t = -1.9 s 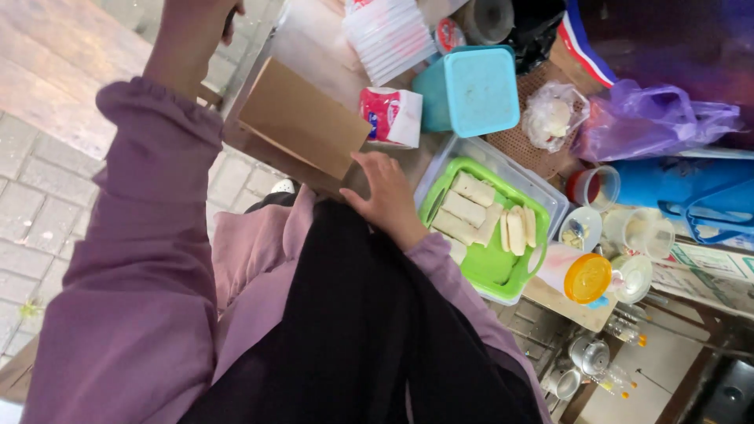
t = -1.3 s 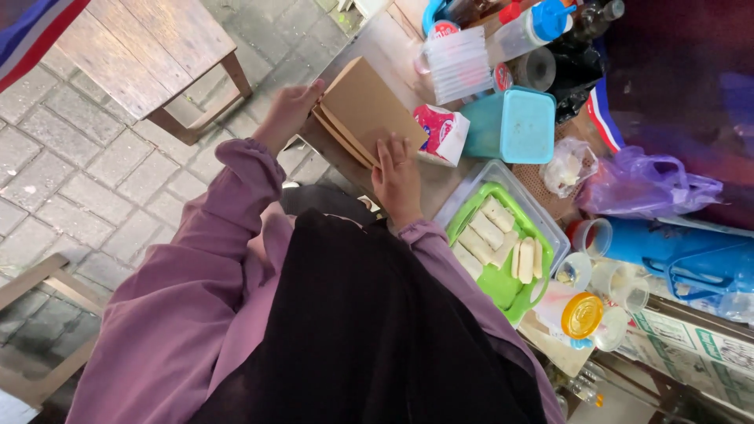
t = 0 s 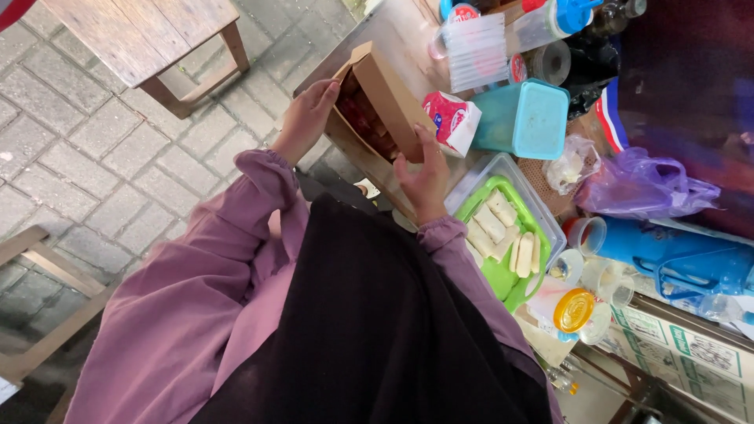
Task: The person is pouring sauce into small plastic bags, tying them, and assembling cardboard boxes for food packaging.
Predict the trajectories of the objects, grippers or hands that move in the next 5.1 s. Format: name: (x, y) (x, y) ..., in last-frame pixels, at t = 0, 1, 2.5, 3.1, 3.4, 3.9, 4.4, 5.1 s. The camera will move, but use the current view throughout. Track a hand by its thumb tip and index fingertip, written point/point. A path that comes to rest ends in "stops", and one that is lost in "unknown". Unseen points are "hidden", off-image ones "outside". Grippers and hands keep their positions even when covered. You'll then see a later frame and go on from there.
brown cardboard food box: (379, 106) (389, 110) (416, 116) (417, 113) (418, 111) (420, 106) (420, 101) (424, 97)
small black stapler: hidden hidden (324, 115) (324, 113) (325, 113) (326, 112) (323, 113) (315, 83)
left hand: (337, 83)/(338, 80) (351, 88)/(332, 100) (349, 96)/(338, 104) (347, 90)/(336, 100) (347, 89)/(339, 97) (349, 92)/(334, 100) (342, 90)/(341, 96) (342, 85)/(336, 66)
right hand: (400, 155)/(415, 127) (412, 154)/(406, 160) (411, 165)/(386, 161) (412, 165)/(384, 160) (412, 164)/(393, 158) (408, 163)/(391, 157) (408, 160)/(386, 155) (403, 153)/(414, 151)

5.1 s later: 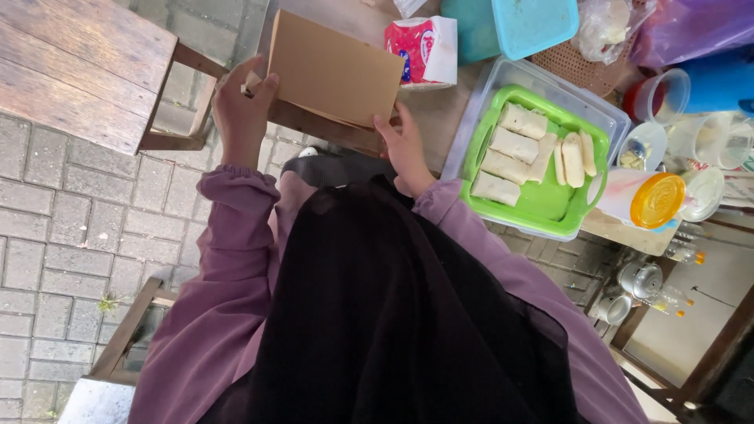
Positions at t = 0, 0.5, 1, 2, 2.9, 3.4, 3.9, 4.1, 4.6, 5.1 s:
brown cardboard food box: (335, 71) (345, 90) (382, 151) (321, 107) (333, 151) (333, 151) (333, 151) (333, 151) hidden hidden
brown cardboard food box: hidden (275, 51) (324, 72) (161, 55) (342, 70) (374, 55) (439, 25) (488, 3) (333, 96) (330, 111)
small black stapler: (249, 88) (256, 96) (220, 110) (129, 144) hidden hidden hidden (248, 140) (256, 144) (256, 146)
left hand: (275, 76)/(261, 57) (278, 93)/(278, 82) (282, 92)/(268, 99) (117, 110)/(114, 125) (273, 87)/(260, 106) outside unknown
right hand: (376, 114)/(392, 102) (376, 129)/(390, 114) (414, 175)/(417, 163) (359, 127)/(363, 124) (400, 107)/(405, 95) unknown

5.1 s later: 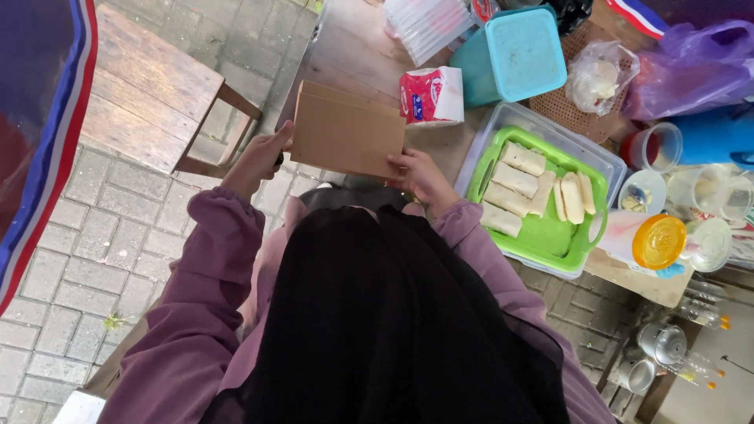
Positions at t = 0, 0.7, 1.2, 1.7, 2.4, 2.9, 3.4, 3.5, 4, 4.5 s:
brown cardboard food box: (348, 133) (348, 128) (349, 125) (353, 115) (351, 118) (350, 124) stops
left hand: (291, 120)/(295, 150) (281, 106)/(297, 129) (278, 102)/(288, 115) (289, 116)/(288, 123) (307, 130)/(319, 121) (289, 112)/(290, 81) (286, 149)/(298, 140) (287, 161)/(297, 137) (304, 133)/(301, 136) (303, 132)/(299, 139)
right hand: (386, 154)/(386, 152) (398, 140)/(397, 145) (416, 137)/(399, 140) (394, 119)/(403, 101) (395, 125)/(406, 96) (409, 147)/(411, 118) (396, 166)/(390, 152) (394, 178)/(395, 150) (394, 150)/(384, 158) (392, 155)/(380, 160)

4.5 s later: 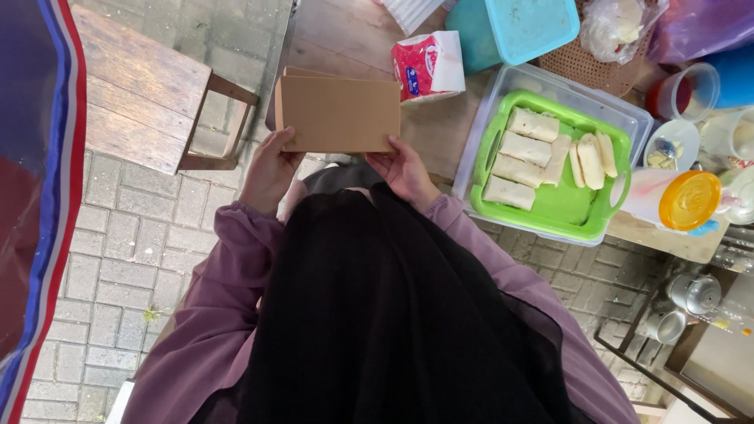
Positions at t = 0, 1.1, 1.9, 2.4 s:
brown cardboard food box: (341, 114) (338, 112) (385, 119) hidden
left hand: (293, 125)/(291, 132) (279, 128)/(263, 120) unknown
right hand: (391, 136)/(380, 142) (376, 137)/(396, 123) (422, 224)/(410, 202) (611, 379)/(616, 371)

